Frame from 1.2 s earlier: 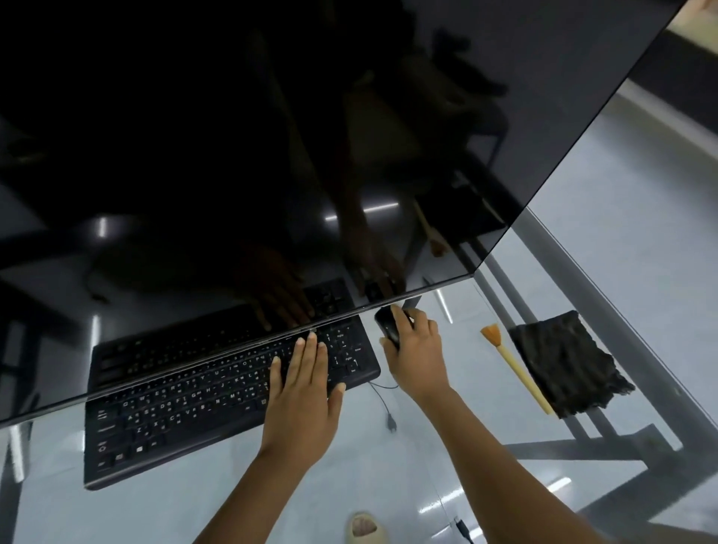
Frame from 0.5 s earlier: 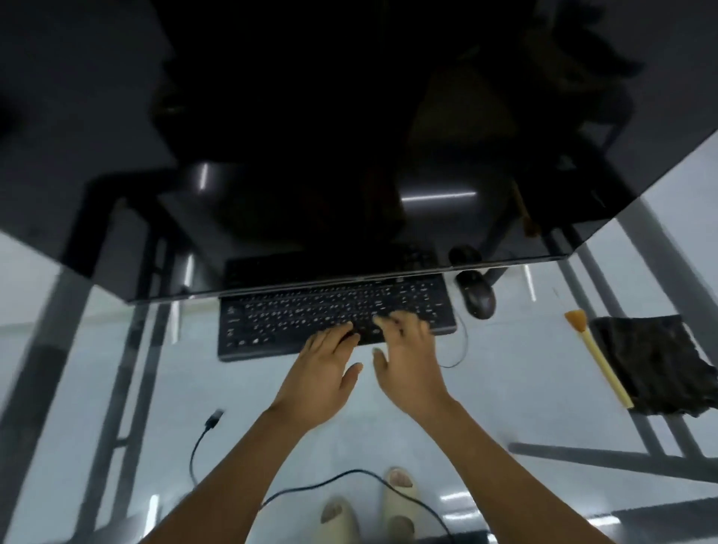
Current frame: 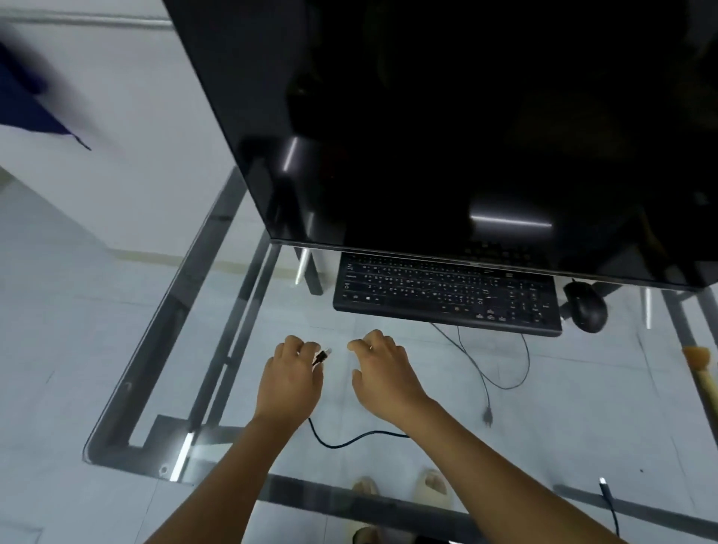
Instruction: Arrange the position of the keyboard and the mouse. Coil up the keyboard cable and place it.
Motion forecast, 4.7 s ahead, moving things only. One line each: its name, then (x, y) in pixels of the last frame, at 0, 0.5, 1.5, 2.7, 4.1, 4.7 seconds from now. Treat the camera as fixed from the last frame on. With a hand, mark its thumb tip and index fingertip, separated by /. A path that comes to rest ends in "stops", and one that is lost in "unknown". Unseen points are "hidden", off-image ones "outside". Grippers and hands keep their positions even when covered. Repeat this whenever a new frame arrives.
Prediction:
black USB cable: (365, 435) (349, 328) hidden hidden (680, 245) (642, 345)
left hand: (317, 372)/(315, 356) (339, 320)/(334, 301) unknown
right hand: (359, 363)/(350, 340) (334, 350)/(345, 313) outside (624, 0)/(584, 55) (697, 242)/(667, 274) (686, 338)/(665, 352)

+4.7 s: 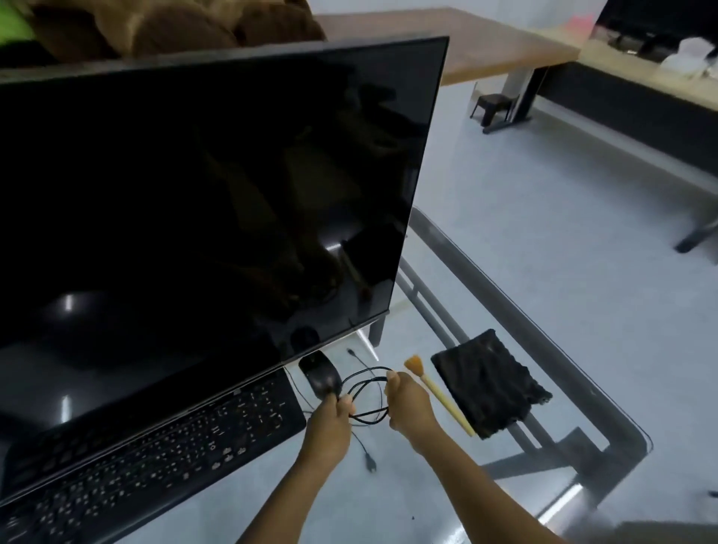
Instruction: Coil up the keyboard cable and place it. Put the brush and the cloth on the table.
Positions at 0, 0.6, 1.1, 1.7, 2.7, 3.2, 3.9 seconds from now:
black USB cable: (368, 396) (359, 398) (361, 402) (354, 406) (354, 406) hidden hidden
yellow brush: (440, 395) (440, 395) (440, 395) (445, 405) (577, 237) outside (402, 54)
black cloth: (489, 381) (489, 381) (489, 381) (473, 389) (629, 207) outside (445, 44)
left hand: (343, 394)/(352, 408) (342, 391)/(330, 409) (344, 390)/(331, 414) (422, 372)/(407, 378) (562, 208)/(554, 226) outside (379, 46)/(364, 68)
right hand: (391, 371)/(385, 392) (369, 380)/(384, 351) (378, 378)/(381, 359) (487, 360)/(491, 348) (616, 165)/(611, 162) outside (446, 26)/outside

